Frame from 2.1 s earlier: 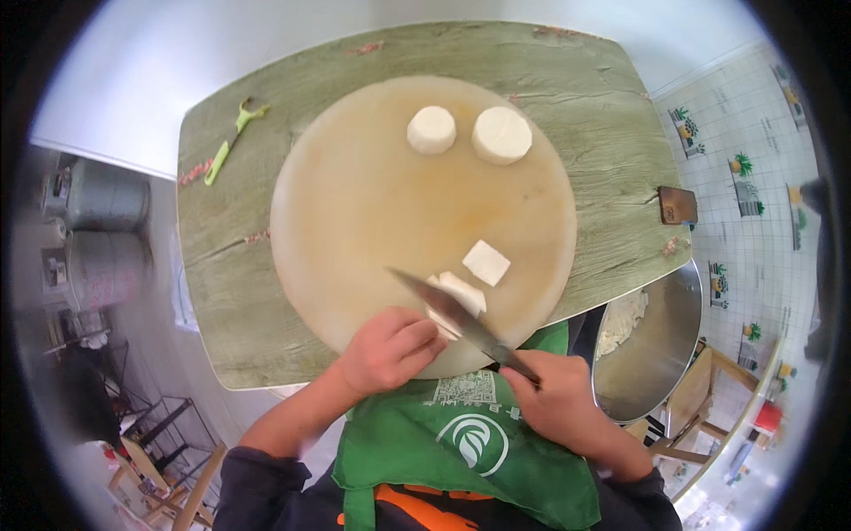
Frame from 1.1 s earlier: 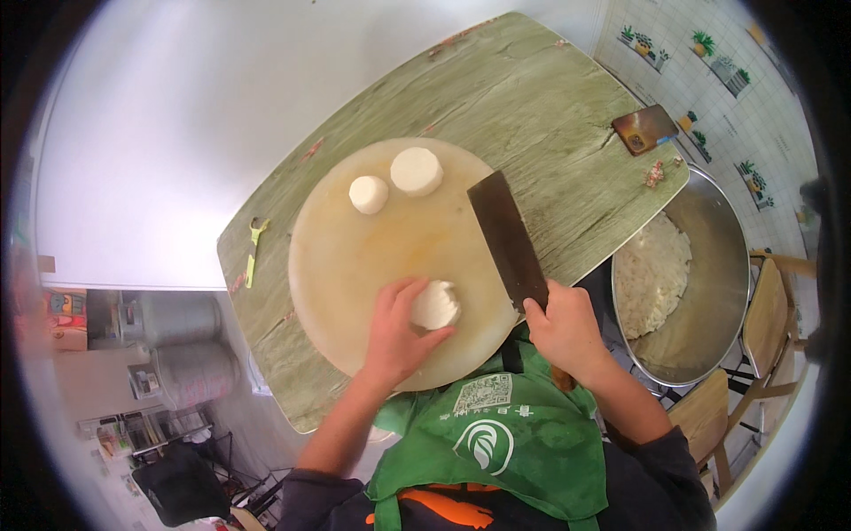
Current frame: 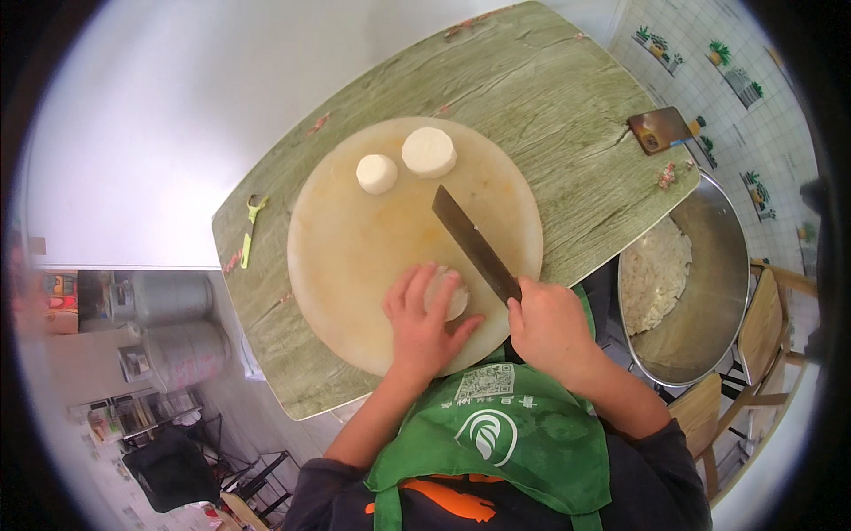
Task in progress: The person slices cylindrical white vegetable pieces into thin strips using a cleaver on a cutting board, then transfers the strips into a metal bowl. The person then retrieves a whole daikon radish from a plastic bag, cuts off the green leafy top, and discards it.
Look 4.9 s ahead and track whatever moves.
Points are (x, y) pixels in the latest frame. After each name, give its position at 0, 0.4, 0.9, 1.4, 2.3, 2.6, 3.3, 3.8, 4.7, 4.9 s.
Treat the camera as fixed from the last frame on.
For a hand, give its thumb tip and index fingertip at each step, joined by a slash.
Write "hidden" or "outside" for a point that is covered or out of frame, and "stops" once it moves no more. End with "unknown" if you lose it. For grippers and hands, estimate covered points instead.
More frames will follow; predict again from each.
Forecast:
cleaver with wooden handle: (481, 252) (486, 250) (484, 249) (477, 249) (485, 250) (474, 269) (484, 312) (460, 285) (458, 298) (466, 321)
left hand: (471, 317)/(455, 275) (477, 307)/(472, 298) (480, 300)/(469, 297) (467, 300)/(464, 281) (471, 309)/(432, 258) (457, 320)/(421, 272) (465, 325)/(426, 290) (467, 328)/(425, 294) (467, 332)/(425, 301) (466, 332)/(430, 306)
right hand: (512, 303)/(522, 302) (513, 300)/(524, 300) (514, 300)/(525, 299) (508, 302)/(517, 297) (512, 299)/(523, 298) (512, 315)/(514, 305) (552, 363)/(537, 332) (510, 331)/(507, 312) (511, 349)/(509, 328) (528, 371)/(524, 349)

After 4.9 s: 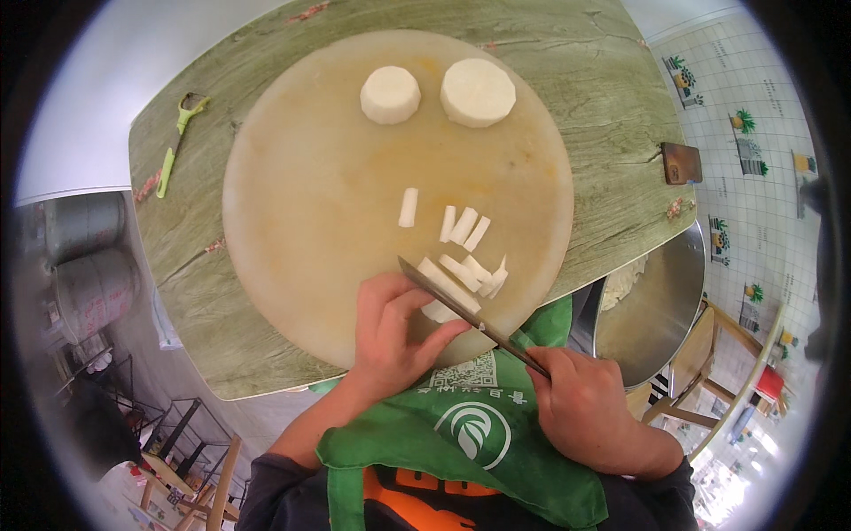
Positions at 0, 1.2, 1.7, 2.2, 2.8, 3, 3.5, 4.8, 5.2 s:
cleaver with wooden handle: (465, 313) (438, 297) (411, 298) (566, 259) (472, 256) (475, 255) (626, 353) (614, 333) (621, 312)
smartphone with iridescent back: (681, 163) (681, 163) (681, 163) (681, 163) (681, 163) (681, 163) (681, 163) (676, 195) (570, 318)
sliced white daikon chunk: (452, 288) (445, 282) (447, 278) (444, 267) (463, 233) (473, 232) (676, 303) hidden hidden
left hand: (459, 324)/(429, 292) (447, 329)/(428, 313) (434, 325)/(426, 315) (444, 311)/(424, 240) (473, 267)/(473, 205) (487, 259)/(490, 199) (663, 303)/(682, 279) (681, 212)/(650, 195) (504, 400)/(527, 299)
right hand: (536, 385)/(534, 360) (501, 360)/(505, 344) (486, 358)/(486, 343) (551, 312)/(550, 316) (461, 296)/(461, 301) (466, 299)/(467, 307) (615, 369)/(613, 366) (603, 351)/(602, 347) (614, 333)/(610, 327)

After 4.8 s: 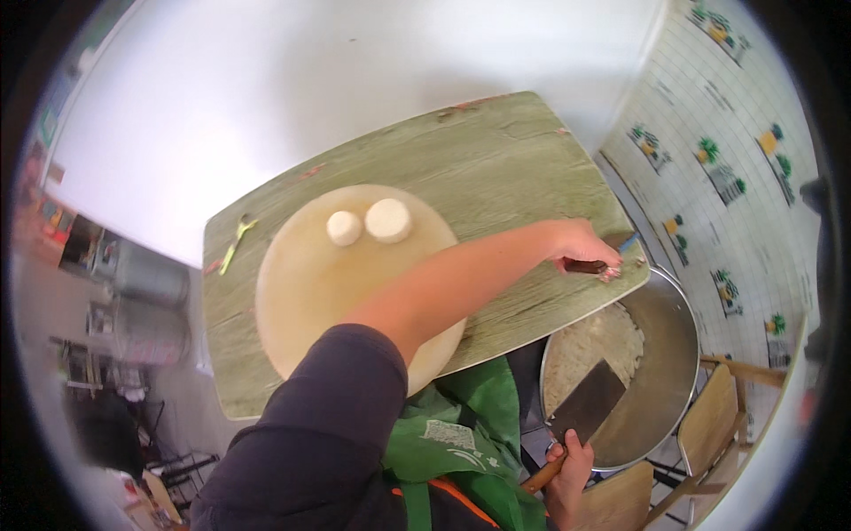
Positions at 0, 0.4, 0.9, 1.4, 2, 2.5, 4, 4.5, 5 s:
cleaver with wooden handle: (584, 412) (585, 389) (566, 360) (568, 360) (547, 348) (480, 328) (386, 411) (374, 385) (389, 396)
smartphone with iridescent back: (601, 256) (429, 356) (264, 404) (250, 400) (249, 422) (245, 411) stops
small white daikon cylinder: (344, 228) (344, 228) (344, 228) (344, 228) (344, 228) (364, 227) (351, 382) stops
left hand: (614, 271)/(588, 268) (389, 420)/(423, 355) (242, 400)/(252, 379) (244, 381)/(256, 376) (241, 397)/(257, 383) (372, 249)/(372, 213) (364, 418)/(361, 401) stops
right hand: (571, 431)/(572, 427) (578, 410)/(576, 406) (569, 381)/(565, 382) (567, 382)/(565, 382) (550, 377)/(551, 375) (483, 371)/(484, 374) (431, 446)/(409, 415) (405, 420)/(395, 405) (417, 439)/(403, 417)

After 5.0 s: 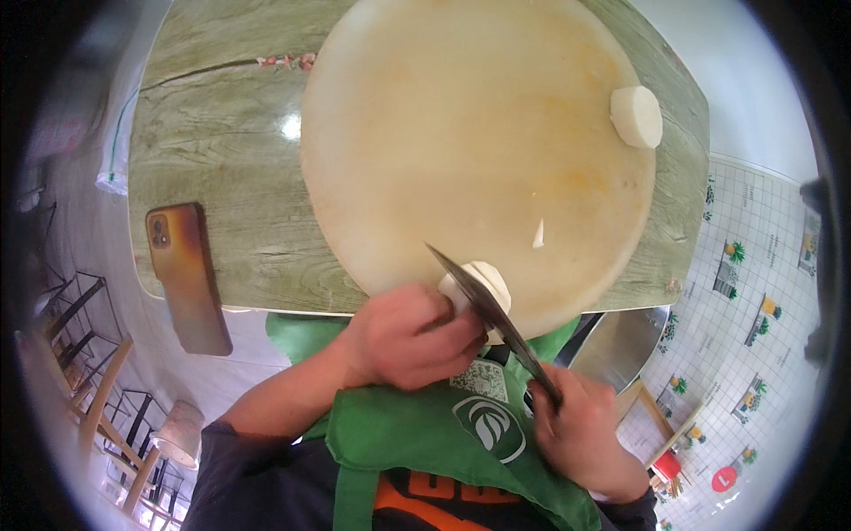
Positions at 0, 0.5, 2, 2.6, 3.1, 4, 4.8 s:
cleaver with wooden handle: (492, 315) (500, 335) (539, 313) (537, 280) (493, 265) (514, 277) (484, 265)
small white daikon cylinder: (476, 292) (473, 296) (500, 294) (497, 291) (494, 276) (481, 280) (481, 305)
left hand: (464, 339)/(476, 325) (460, 344)/(473, 330) (483, 315)/(483, 278) (486, 321)/(484, 295) (485, 319)/(486, 305) (477, 322)/(482, 313) (465, 324)/(478, 310)
right hand: (532, 393)/(531, 365) (548, 416)/(548, 393) (561, 384)/(567, 378) (553, 360)/(560, 347) (531, 356)/(537, 342) (538, 365)/(547, 348) (511, 346)/(518, 338)

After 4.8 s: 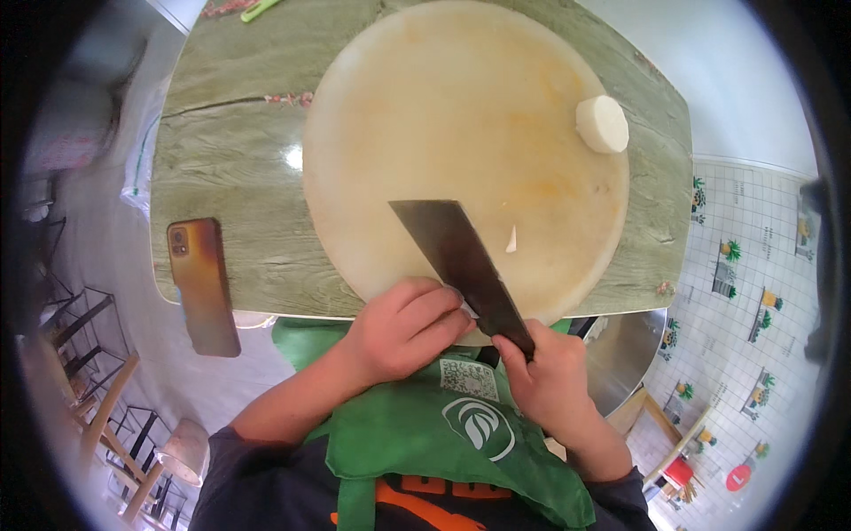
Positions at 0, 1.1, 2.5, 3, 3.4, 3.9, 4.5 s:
cleaver with wooden handle: (468, 272) (547, 291) (630, 393) (665, 319) (636, 251) (627, 235) (636, 225)
small white daikon cylinder: (461, 303) (494, 283) hidden hidden hidden hidden hidden
left hand: (453, 327)/(463, 311) (503, 299)/(521, 221) (585, 354)/(597, 353) (552, 358)/(562, 353) (536, 361)/(547, 355) (535, 368)/(549, 364) (531, 371)/(547, 366)
right hand: (497, 346)/(504, 338) (537, 326)/(531, 326) (613, 404)/(609, 404) (624, 349)/(635, 336) (611, 288)/(627, 274) (596, 276)/(610, 255) (612, 257)/(623, 243)

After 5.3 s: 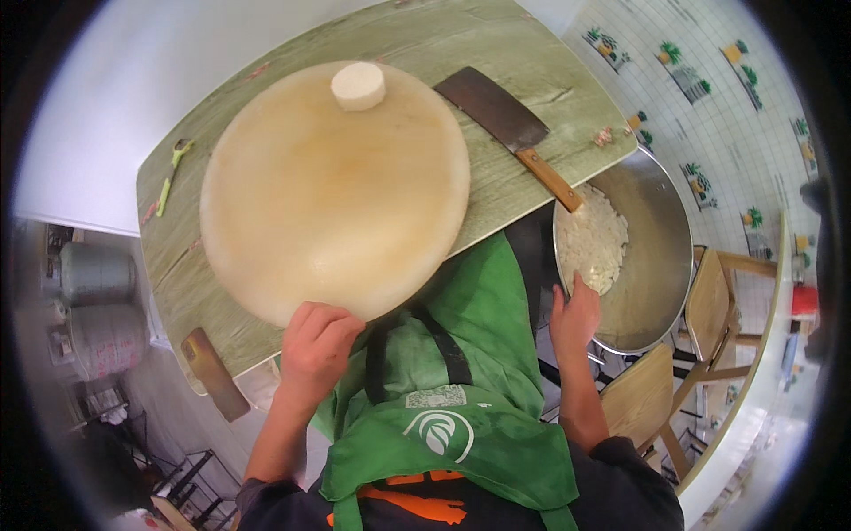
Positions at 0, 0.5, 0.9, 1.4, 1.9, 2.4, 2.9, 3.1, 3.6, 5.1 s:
left hand: (351, 329)/(356, 324) (273, 301)/(276, 291) (236, 304)/(235, 294) (203, 329)/(201, 320) (214, 343)/(215, 336) (221, 326)/(224, 320) (223, 329)/(224, 323) (224, 320)/(223, 314) (168, 413)/(164, 409) (380, 120)/(366, 79)
right hand: (556, 292)/(575, 278) (579, 274)/(589, 286) (607, 247)/(617, 242) (498, 253)/(499, 243) (513, 255)/(515, 249) (508, 256)/(511, 251) (516, 262)/(520, 258) (549, 256)/(553, 249) (646, 215)/(650, 218) (590, 223)/(602, 207)

